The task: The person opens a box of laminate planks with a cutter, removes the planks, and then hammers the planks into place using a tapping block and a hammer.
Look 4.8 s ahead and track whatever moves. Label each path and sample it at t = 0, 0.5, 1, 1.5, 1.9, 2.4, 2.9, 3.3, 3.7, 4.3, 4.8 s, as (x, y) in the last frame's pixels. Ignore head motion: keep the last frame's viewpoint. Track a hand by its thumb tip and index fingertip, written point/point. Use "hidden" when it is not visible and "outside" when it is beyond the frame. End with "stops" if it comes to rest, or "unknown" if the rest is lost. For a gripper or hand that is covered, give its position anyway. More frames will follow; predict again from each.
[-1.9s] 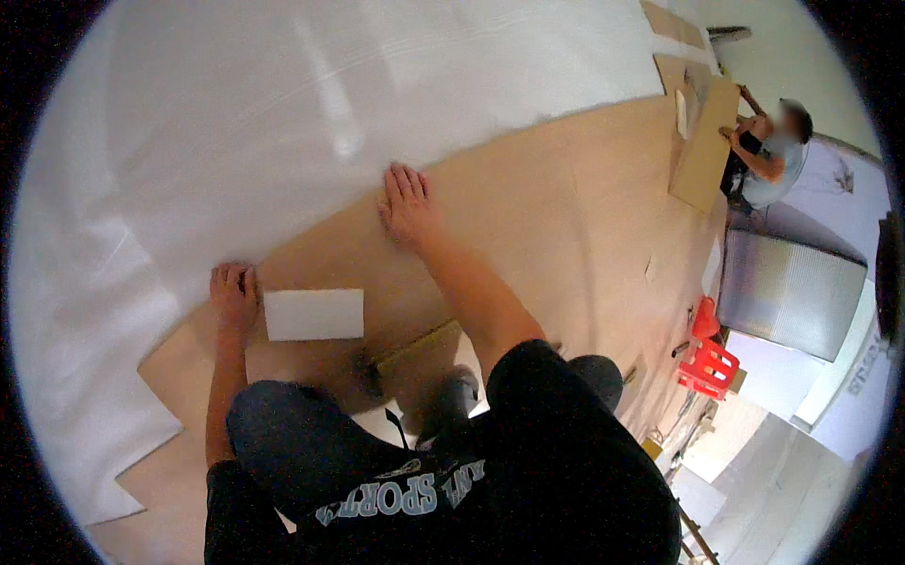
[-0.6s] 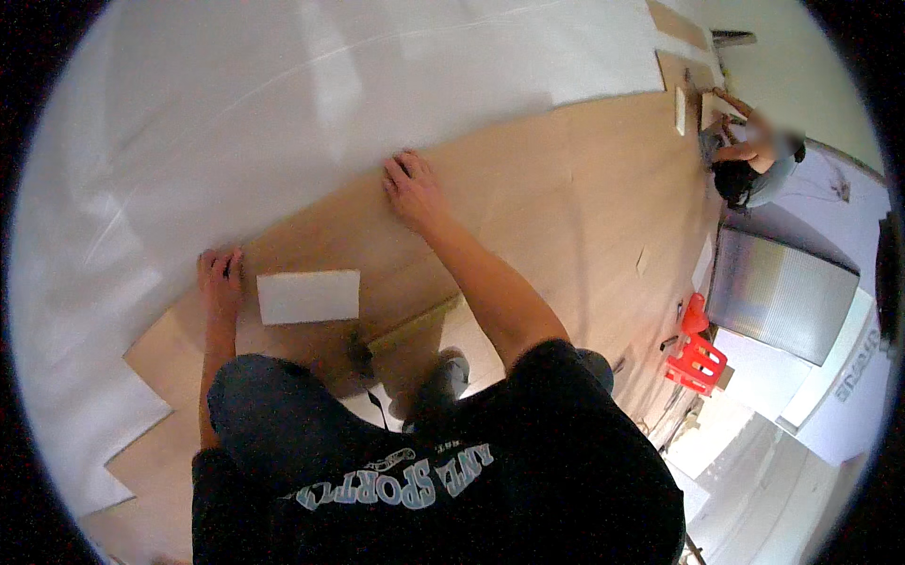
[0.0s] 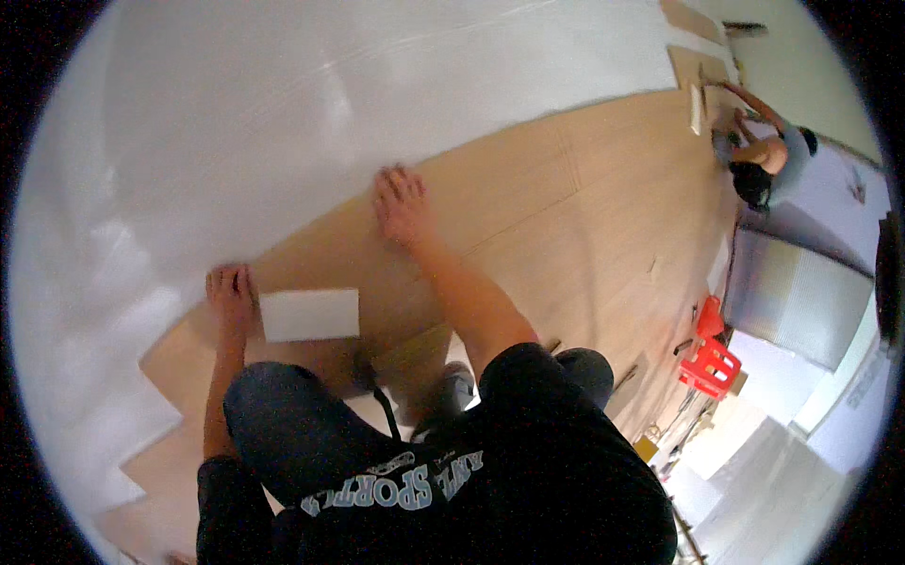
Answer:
white tapping block: (310, 315) (306, 323) (327, 177) (335, 178) (336, 173) (340, 159) (333, 172) (326, 182) (321, 177) (315, 171) (300, 175)
claw hammer with yellow handle: (400, 353) (400, 353) (404, 345) (404, 339) (392, 167) (355, 78) (350, 79) (360, 82) (361, 82) (340, 86) (323, 89)
light oak laminate plank: (337, 271) (281, 288) stops
left hand: (246, 273)/(240, 270) (300, 329)/(293, 284) (335, 205)/(318, 156) (346, 211)/(334, 158) (349, 207)/(339, 154) (353, 190)/(342, 143) (343, 201)/(333, 154) (335, 211)/(322, 164) unknown
right hand: (383, 202)/(384, 175) (408, 247)/(400, 219) (419, 345)/(409, 325) (423, 345)/(423, 316) (436, 178)/(437, 152) (385, 70)/(388, 55) (381, 68)/(377, 49) (392, 70)/(382, 57) (393, 72)/(385, 55) (363, 40)/(368, 17) (368, 74)/(376, 54)

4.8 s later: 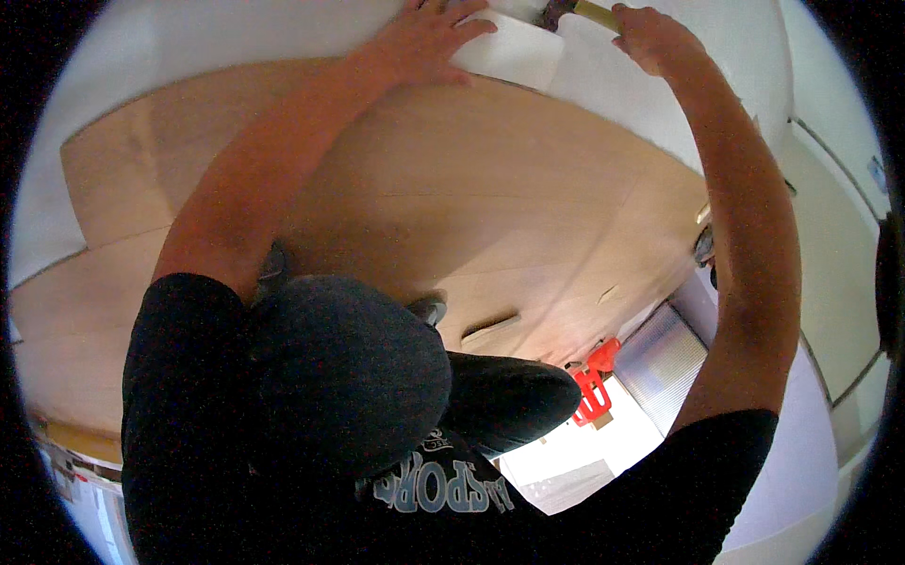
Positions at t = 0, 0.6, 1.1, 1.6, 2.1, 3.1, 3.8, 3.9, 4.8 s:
white tapping block: (506, 49) (503, 99) (390, 133) (183, 249) (78, 230) (89, 258) (83, 304) (81, 316) (71, 312)
claw hammer with yellow handle: (601, 17) (552, 275) (429, 252) (357, 178) (374, 172) (385, 206) (44, 262) hidden hidden
left hand: (470, 80)/(491, 24) (499, 133)/(522, 92) (344, 142)/(344, 103) (208, 276)/(144, 262) (104, 239)/(66, 262) (103, 286)/(86, 287) (102, 326)/(88, 327) (95, 331)/(82, 330) (88, 323)/(75, 318)
right hand: (631, 43)/(640, 33) (538, 258)/(545, 246) (415, 259)/(423, 226) (333, 189)/(353, 150) (353, 183)/(373, 152) (347, 218)/(366, 193) (55, 278)/(42, 253) unknown

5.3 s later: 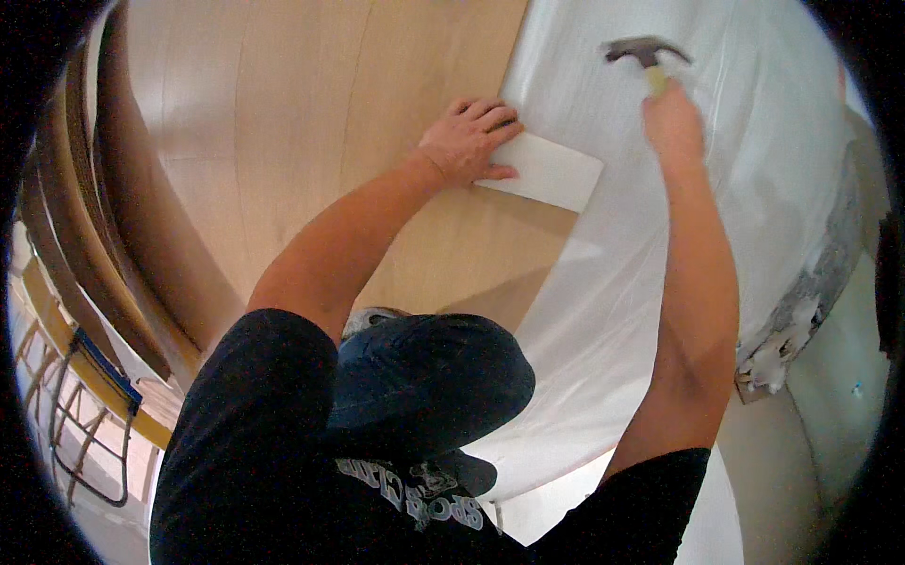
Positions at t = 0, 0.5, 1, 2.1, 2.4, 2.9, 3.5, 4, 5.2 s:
white tapping block: (542, 169) (541, 165) (543, 168) (506, 126) (524, 105) (454, 234) (93, 402) hidden hidden
claw hammer with yellow handle: (659, 85) (609, 125) (620, 130) (464, 369) (404, 367) (380, 375) (381, 538) outside hidden
left hand: (511, 172)/(518, 127) (517, 171)/(524, 127) (511, 168)/(520, 122) (484, 132)/(490, 104) (494, 103)/(498, 66) (424, 236)/(420, 193) (89, 406)/(90, 393) unknown
right hand: (648, 113)/(652, 94) (637, 122)/(634, 106) (629, 131)/(622, 111) (451, 373)/(455, 371) (400, 368)/(406, 366) (388, 355)/(391, 354) (372, 540)/(379, 541) outside unknown

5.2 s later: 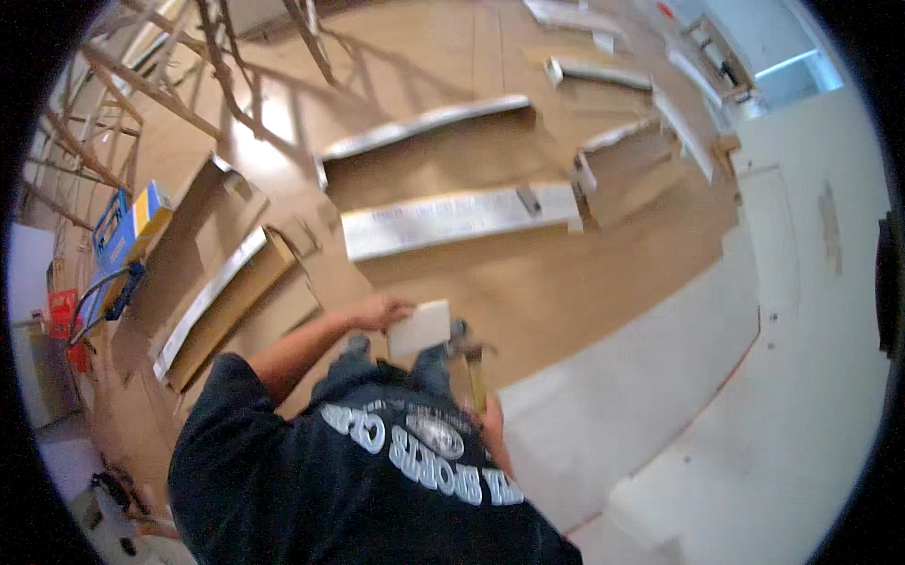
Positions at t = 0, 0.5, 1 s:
white tapping block: (419, 329) (526, 294) (553, 259)
claw hammer with yellow handle: (477, 381) (547, 277) (568, 263)
left hand: (412, 316)/(416, 311) (512, 253)/(509, 262) (505, 256)/(496, 258)
right hand: (467, 403)/(475, 395) (551, 297)/(550, 290) (562, 265)/(561, 274)

